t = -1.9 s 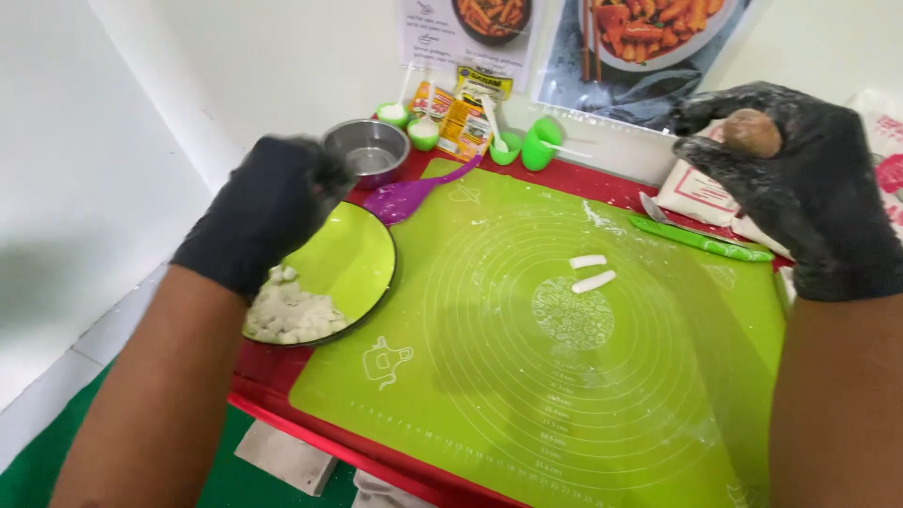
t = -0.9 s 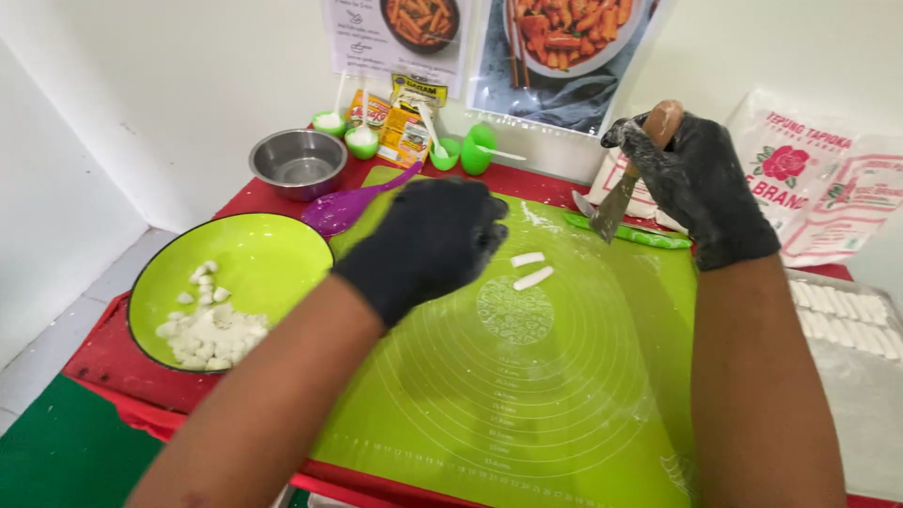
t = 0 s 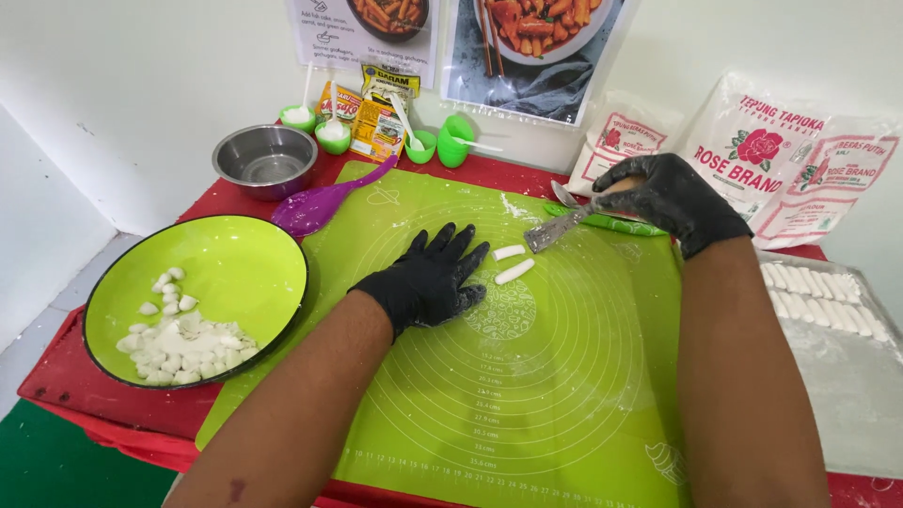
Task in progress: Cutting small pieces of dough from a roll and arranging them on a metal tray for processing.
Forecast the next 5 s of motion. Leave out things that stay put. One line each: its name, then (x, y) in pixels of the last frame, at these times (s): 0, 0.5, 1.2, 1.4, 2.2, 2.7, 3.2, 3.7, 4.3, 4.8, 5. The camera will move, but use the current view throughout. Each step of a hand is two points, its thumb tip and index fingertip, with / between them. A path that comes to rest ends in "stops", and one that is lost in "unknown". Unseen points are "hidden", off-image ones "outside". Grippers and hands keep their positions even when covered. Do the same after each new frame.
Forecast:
metal scraper with wooden handle: (583, 212) (580, 222) (582, 221) (576, 226) (569, 228) (552, 233) (563, 212) (661, 193) (858, 379) (826, 358) (820, 355)
short white dough stick: (509, 251) (509, 251) (509, 251) (509, 251) (509, 251) (503, 250) (518, 215) (616, 163) (828, 340) (809, 332) (804, 330)
left hand: (480, 293)/(481, 251) (480, 298)/(490, 253) (480, 298)/(492, 255) (479, 298)/(490, 257) (479, 297)/(489, 256) (478, 297)/(485, 264) (467, 286)/(467, 235) (470, 290)/(474, 240) stops
right hand: (591, 204)/(591, 187) (601, 221)/(590, 216) (600, 223)/(594, 213) (599, 225)/(590, 215) (588, 230)/(576, 216) (556, 241)/(553, 222) (573, 223)/(569, 205) (681, 220)/(667, 179) (871, 419)/(839, 352) (842, 409)/(816, 344) (834, 408)/(805, 339)

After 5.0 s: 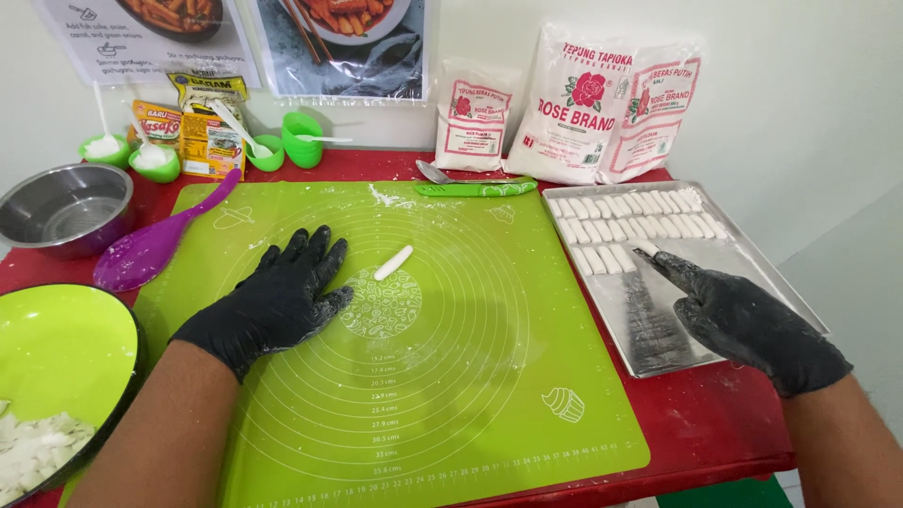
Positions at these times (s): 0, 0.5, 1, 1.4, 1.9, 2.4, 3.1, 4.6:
metal scraper with wooden handle: (659, 267) (658, 265) (657, 262) (655, 261) (654, 258) (657, 276) (676, 279) (675, 241)
right hand: (676, 310)/(647, 256) (677, 312)/(652, 256) (688, 304)/(657, 252) (679, 309)/(650, 249) (673, 304)/(653, 244) (678, 318)/(649, 264) (696, 309)/(659, 269) (673, 283)/(665, 245)

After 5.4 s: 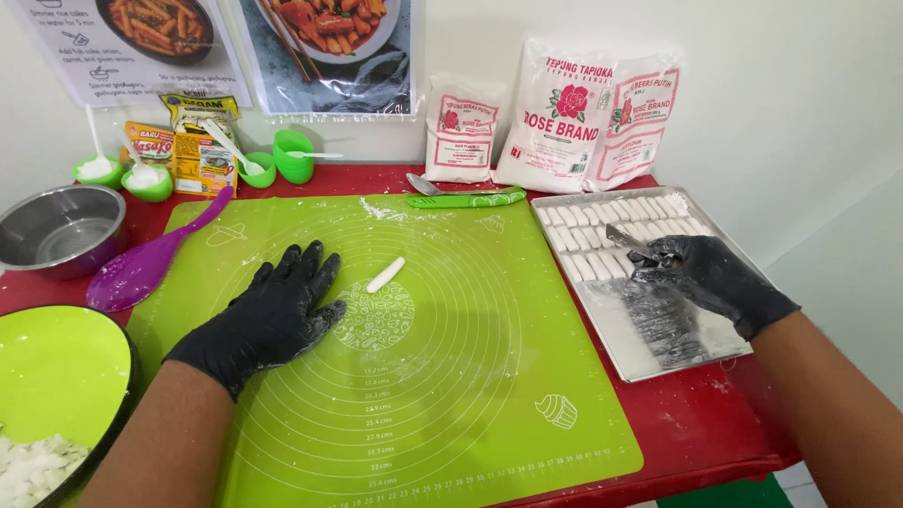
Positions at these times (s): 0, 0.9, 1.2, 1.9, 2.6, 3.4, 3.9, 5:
metal scraper with wooden handle: (638, 246) (569, 208) (453, 173) (390, 195) (381, 204) (381, 210) (393, 208) (347, 232)
right hand: (639, 276)/(634, 260) (594, 219)/(585, 192) (486, 187)/(464, 150) (376, 158)/(387, 149) (361, 177)/(371, 174) (361, 184)/(367, 175) (376, 183)/(383, 178) (334, 212)/(339, 202)

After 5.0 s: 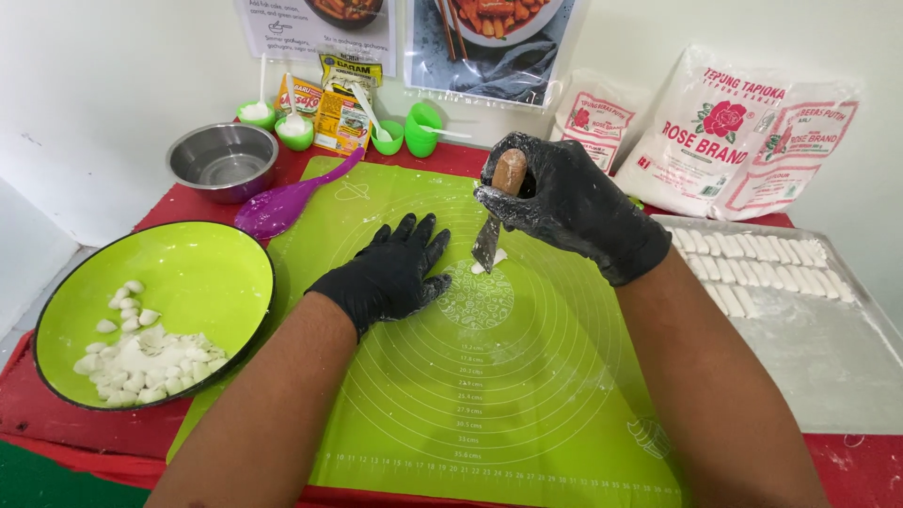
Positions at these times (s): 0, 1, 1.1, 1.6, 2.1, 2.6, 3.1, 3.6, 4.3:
metal scraper with wooden handle: (497, 212) (480, 206) (484, 204) (483, 200) (487, 188) (523, 153) (531, 140) (586, 114) (577, 128)
small dough offcut: hidden (476, 253) (461, 247) (452, 244) hidden hidden hidden hidden hidden
left hand: (445, 281)/(448, 234) (446, 281)/(445, 234) (444, 281)/(445, 230) (444, 281)/(442, 226) (449, 236)/(449, 224) (453, 256)/(461, 249) (442, 249)/(439, 245) (319, 201)/(311, 191) (142, 266)/(140, 240)
right hand: (489, 190)/(496, 181) (468, 192)/(479, 187) (480, 188)/(486, 181) (480, 181)/(488, 175) (496, 168)/(497, 150) (523, 141)/(535, 143) (542, 125)/(553, 112) (599, 94)/(605, 75) (584, 114)/(592, 83)

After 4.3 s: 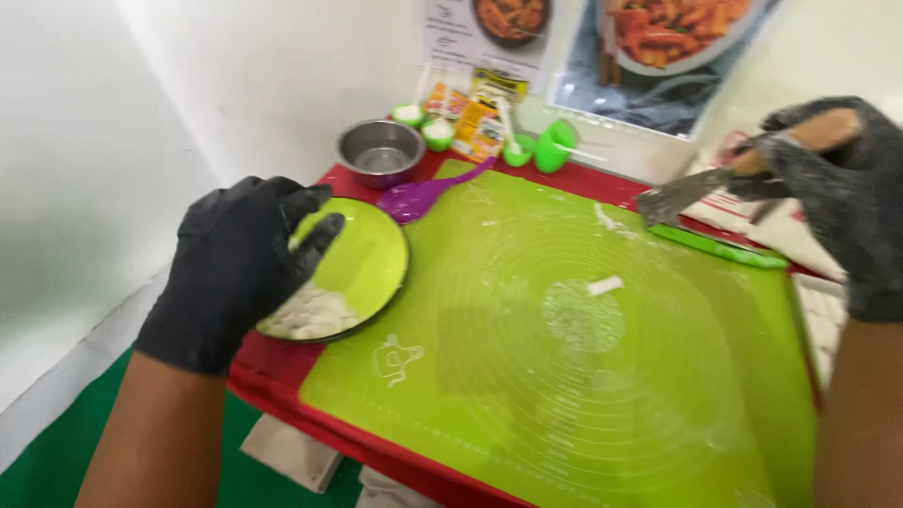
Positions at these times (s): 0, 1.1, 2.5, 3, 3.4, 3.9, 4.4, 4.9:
metal scraper with wooden handle: (741, 167) (683, 244) (688, 246) (676, 252) (676, 252) (671, 271) (644, 281) (797, 243)
longer white dough stick: (604, 285) (604, 285) (604, 285) (604, 285) (603, 282) (607, 282) (591, 280) (768, 206)
left hand: (328, 226)/(327, 205) (573, 338)/(581, 292) (573, 340)/(579, 290) (577, 342)/(580, 290) (572, 340)/(580, 290) (569, 341)/(577, 289) (562, 339)/(553, 269) (564, 338)/(555, 263)
right hand: (754, 153)/(769, 123) (705, 205)/(705, 207) (708, 208)/(709, 210) (698, 227)/(698, 230) (697, 224)/(694, 227) (683, 281)/(678, 252) (640, 291)/(634, 277) (813, 269)/(785, 222)

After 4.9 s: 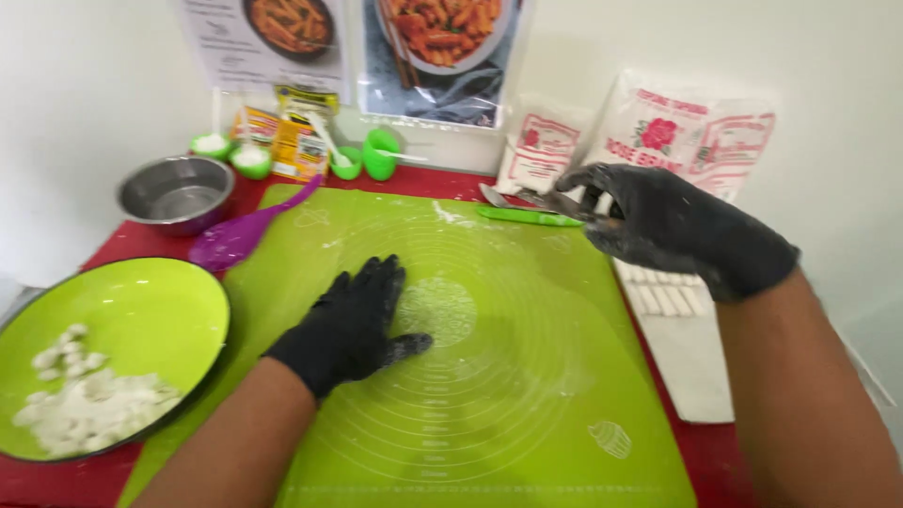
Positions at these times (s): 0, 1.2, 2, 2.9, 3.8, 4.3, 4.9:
metal scraper with wooden handle: (571, 209) (743, 320) (743, 325) (752, 340) (756, 345) (799, 304) (486, 337)
longer white dough stick: (533, 185) (722, 294) (714, 294) (711, 302) stops
right hand: (585, 229)/(561, 192) (753, 349)/(721, 297) (742, 353)/(716, 302) (747, 363)/(716, 317) (759, 376)/(714, 329) (808, 344)/(760, 277) (497, 364)/(484, 339)

